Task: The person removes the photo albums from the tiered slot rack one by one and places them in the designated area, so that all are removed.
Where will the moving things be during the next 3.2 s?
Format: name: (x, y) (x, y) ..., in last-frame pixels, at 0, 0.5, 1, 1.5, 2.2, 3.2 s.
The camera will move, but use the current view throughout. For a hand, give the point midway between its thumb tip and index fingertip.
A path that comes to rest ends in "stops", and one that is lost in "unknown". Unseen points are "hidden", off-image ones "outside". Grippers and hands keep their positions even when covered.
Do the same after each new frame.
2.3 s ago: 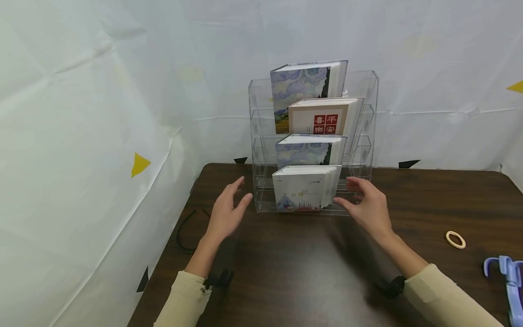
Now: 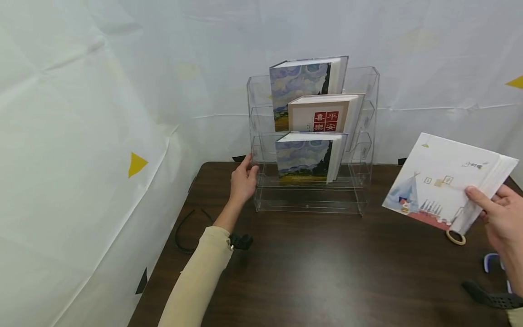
white illustrated photo album: (445, 183) (430, 188) (417, 192) (406, 195) stops

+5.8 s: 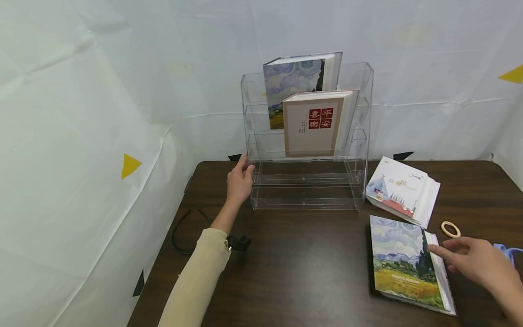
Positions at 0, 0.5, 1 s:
right hand: (431, 242) (370, 152) (344, 114)

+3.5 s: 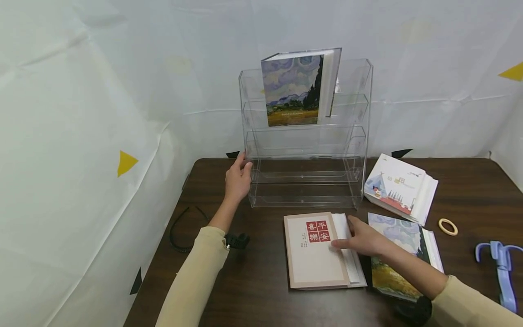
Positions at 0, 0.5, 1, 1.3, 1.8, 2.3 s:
left hand: (252, 157) (252, 157) (252, 157) (251, 157) (242, 128) (272, 84)
right hand: (338, 228) (338, 217) (356, 163) stops

